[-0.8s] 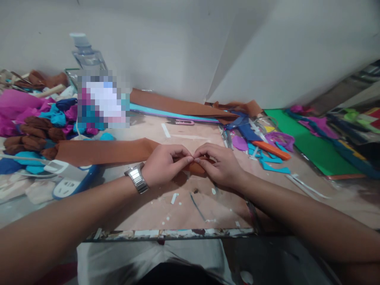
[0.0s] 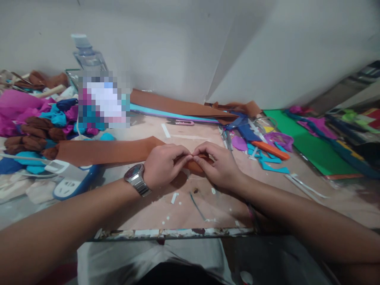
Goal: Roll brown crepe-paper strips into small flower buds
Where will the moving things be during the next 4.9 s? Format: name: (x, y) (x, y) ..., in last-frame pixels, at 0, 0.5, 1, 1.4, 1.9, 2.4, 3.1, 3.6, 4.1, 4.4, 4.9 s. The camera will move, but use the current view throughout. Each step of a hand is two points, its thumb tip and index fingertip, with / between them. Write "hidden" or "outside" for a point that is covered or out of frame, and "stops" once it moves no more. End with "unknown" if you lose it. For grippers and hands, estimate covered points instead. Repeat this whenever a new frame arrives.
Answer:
left hand: (192, 157)/(190, 159) (189, 156)/(189, 158) (190, 152)/(189, 155) (190, 149)/(186, 155) (192, 150)/(188, 152) (188, 156)/(186, 157) (187, 164)/(187, 165) (187, 166)/(185, 168) stops
right hand: (194, 157)/(194, 157) (193, 157)/(193, 158) (195, 152)/(193, 154) (193, 150)/(191, 152) (198, 150)/(196, 153) (193, 154)/(192, 156) (190, 162)/(188, 163) (191, 166)/(189, 167) (190, 160)/(187, 165) (188, 160)/(187, 163) (194, 152)/(190, 159)

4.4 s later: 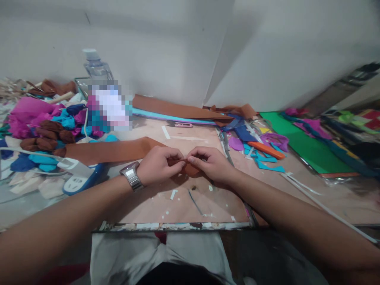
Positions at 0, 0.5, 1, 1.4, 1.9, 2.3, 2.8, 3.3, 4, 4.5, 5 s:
right hand: (186, 158)/(186, 162) (191, 151)/(188, 158) (188, 157)/(190, 162) (189, 154)/(191, 162) (189, 155)/(192, 160) (190, 156)/(192, 161) (189, 159)/(193, 163) (193, 151)/(192, 161) (189, 161)/(193, 160) (189, 166)/(192, 165) (191, 162)/(196, 163)

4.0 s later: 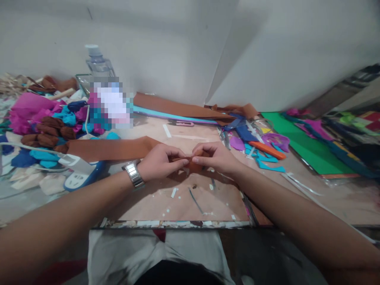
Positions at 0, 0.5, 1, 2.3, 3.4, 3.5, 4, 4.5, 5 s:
left hand: (189, 162)/(188, 167) (189, 163)/(185, 172) (187, 158)/(185, 167) (189, 165)/(187, 170) (187, 166)/(187, 170) (186, 165)/(187, 169) (183, 167)/(188, 167) (185, 169)/(191, 165) (188, 163)/(189, 161)

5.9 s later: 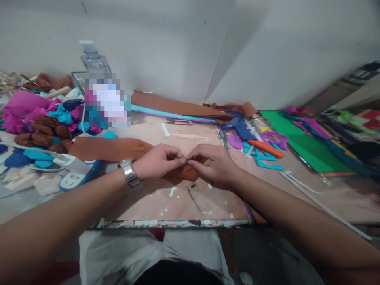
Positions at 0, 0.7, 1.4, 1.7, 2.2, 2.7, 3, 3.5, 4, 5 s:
right hand: (190, 161)/(187, 162) (189, 158)/(188, 159) (190, 161)/(189, 161) (191, 161)/(189, 162) (191, 162)/(190, 164) (190, 160)/(190, 163) (189, 160)/(188, 161) (189, 161)/(193, 165) (193, 153)/(192, 147) (193, 159)/(188, 145)

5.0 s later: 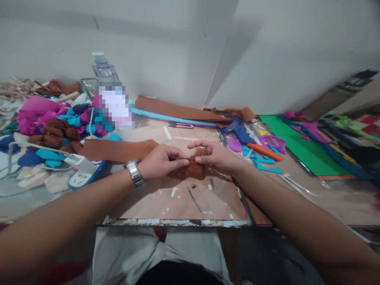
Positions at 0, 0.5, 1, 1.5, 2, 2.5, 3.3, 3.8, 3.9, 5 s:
brown crepe-paper strip: (144, 149) (144, 149) (143, 150) (144, 150) (142, 152) (143, 153) (143, 153) (137, 151) (136, 151) (143, 153)
left hand: (191, 162)/(188, 167) (190, 161)/(186, 165) (189, 166)/(187, 171) (189, 163)/(185, 169) (188, 163)/(183, 169) (189, 165)/(183, 174) (182, 165)/(181, 170) (176, 156)/(177, 162) (174, 154)/(175, 160) (183, 170)/(185, 172)
right hand: (194, 160)/(189, 148) (203, 134)/(200, 137) (191, 162)/(191, 165) (195, 160)/(197, 162) (194, 160)/(195, 160) (191, 164)/(192, 166) (191, 165)/(194, 168) (195, 157)/(199, 160) (195, 157)/(199, 159) (191, 165)/(190, 166)

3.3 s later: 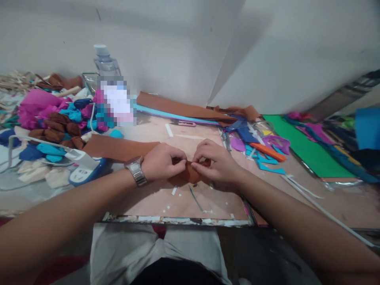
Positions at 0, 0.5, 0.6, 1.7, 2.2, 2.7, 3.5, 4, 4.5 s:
left hand: (184, 163)/(183, 169) (178, 154)/(178, 160) (176, 152)/(177, 158) (185, 168)/(187, 171) (181, 167)/(186, 171) (182, 169)/(184, 172) (190, 163)/(182, 170) (193, 162)/(184, 170) (191, 162)/(185, 169)
right hand: (193, 164)/(197, 167) (198, 156)/(201, 158) (198, 155)/(201, 158) (193, 163)/(192, 165) (194, 163)/(189, 165) (195, 162)/(191, 164) stops

